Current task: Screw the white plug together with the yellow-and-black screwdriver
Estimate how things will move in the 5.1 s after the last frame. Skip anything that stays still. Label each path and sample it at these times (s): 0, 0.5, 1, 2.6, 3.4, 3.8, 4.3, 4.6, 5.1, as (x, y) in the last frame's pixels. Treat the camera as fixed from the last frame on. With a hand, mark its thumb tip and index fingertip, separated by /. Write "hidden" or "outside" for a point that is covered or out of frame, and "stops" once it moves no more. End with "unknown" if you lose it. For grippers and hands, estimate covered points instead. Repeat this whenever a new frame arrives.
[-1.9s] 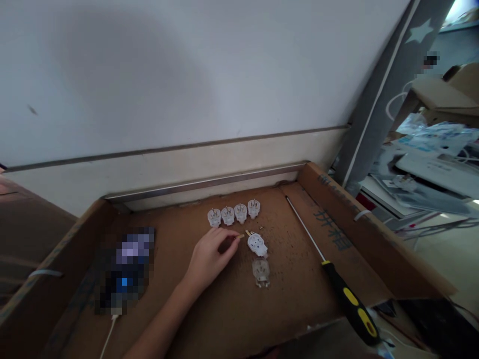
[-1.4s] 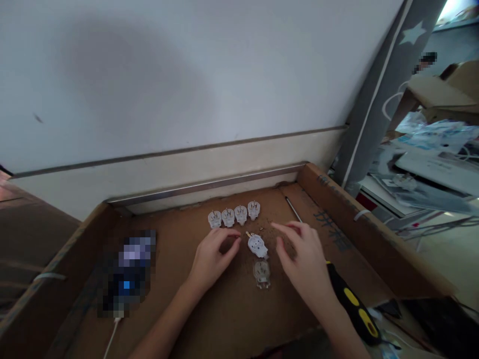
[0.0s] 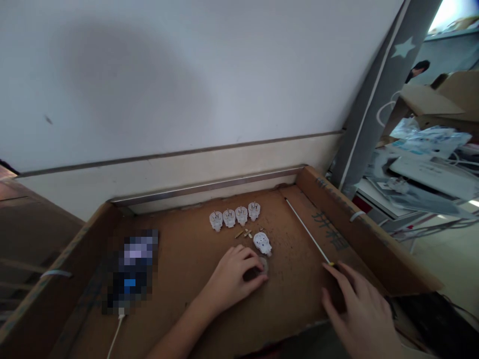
yellow-and-black screwdriver: (335, 270) (347, 264) (378, 249) hidden (325, 202) (324, 212) (324, 210) (325, 216) (336, 224)
clear plastic plug cover: (262, 266) (260, 264) (261, 266) hidden hidden (277, 267) (281, 274) (277, 275) (278, 278)
left hand: (266, 278)/(263, 275) (263, 268)/(265, 267) (264, 267)/(266, 264) (163, 247)/(158, 233) (173, 244)/(164, 230) (264, 267)/(264, 265) stops

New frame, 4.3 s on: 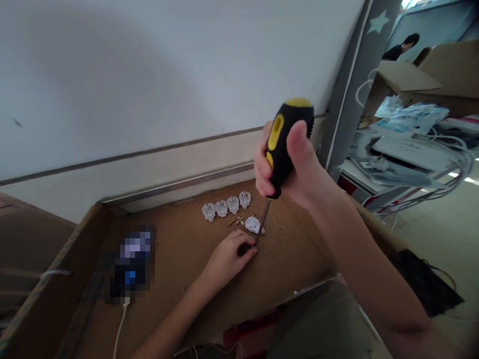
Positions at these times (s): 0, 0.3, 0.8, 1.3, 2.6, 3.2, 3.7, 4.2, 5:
yellow-and-black screwdriver: (275, 185) (276, 190) (281, 194) (280, 192) (280, 189) (254, 203) (252, 195) (239, 210) (253, 209)
clear plastic plug cover: (249, 246) (246, 248) (247, 250) (248, 249) (250, 248) (246, 252) (243, 261) (242, 267) (243, 271)
right hand: (293, 113)/(266, 150) (329, 97)/(257, 159) (365, 108)/(268, 170) (362, 98)/(268, 159) (332, 106)/(271, 160) (222, 129)/(223, 157) (237, 164)/(212, 149) (222, 201)/(212, 149) (250, 210)/(210, 165)

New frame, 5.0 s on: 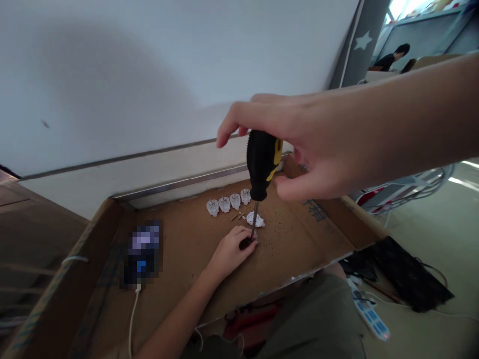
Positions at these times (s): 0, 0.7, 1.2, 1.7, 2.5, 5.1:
yellow-and-black screwdriver: (259, 189) (264, 190) (265, 189) (269, 189) (273, 188) (333, 251)
left hand: (255, 243)/(257, 241) (255, 242)/(257, 241) (255, 243)/(257, 241) (255, 243)/(257, 241) (256, 240)/(256, 241) (131, 237)/(132, 236)
right hand: (257, 191)/(227, 156) (265, 184)/(240, 159) (268, 183)/(244, 159) unknown

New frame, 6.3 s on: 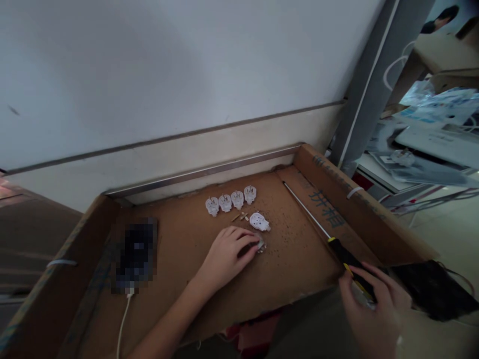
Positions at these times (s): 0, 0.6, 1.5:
clear plastic plug cover: (258, 243) (259, 245) (278, 242)
left hand: (257, 249)/(262, 242) (263, 247)/(264, 247) (275, 239)/(268, 242)
right hand: (348, 272)/(356, 270) (297, 255)/(293, 235) (268, 254)/(274, 225)

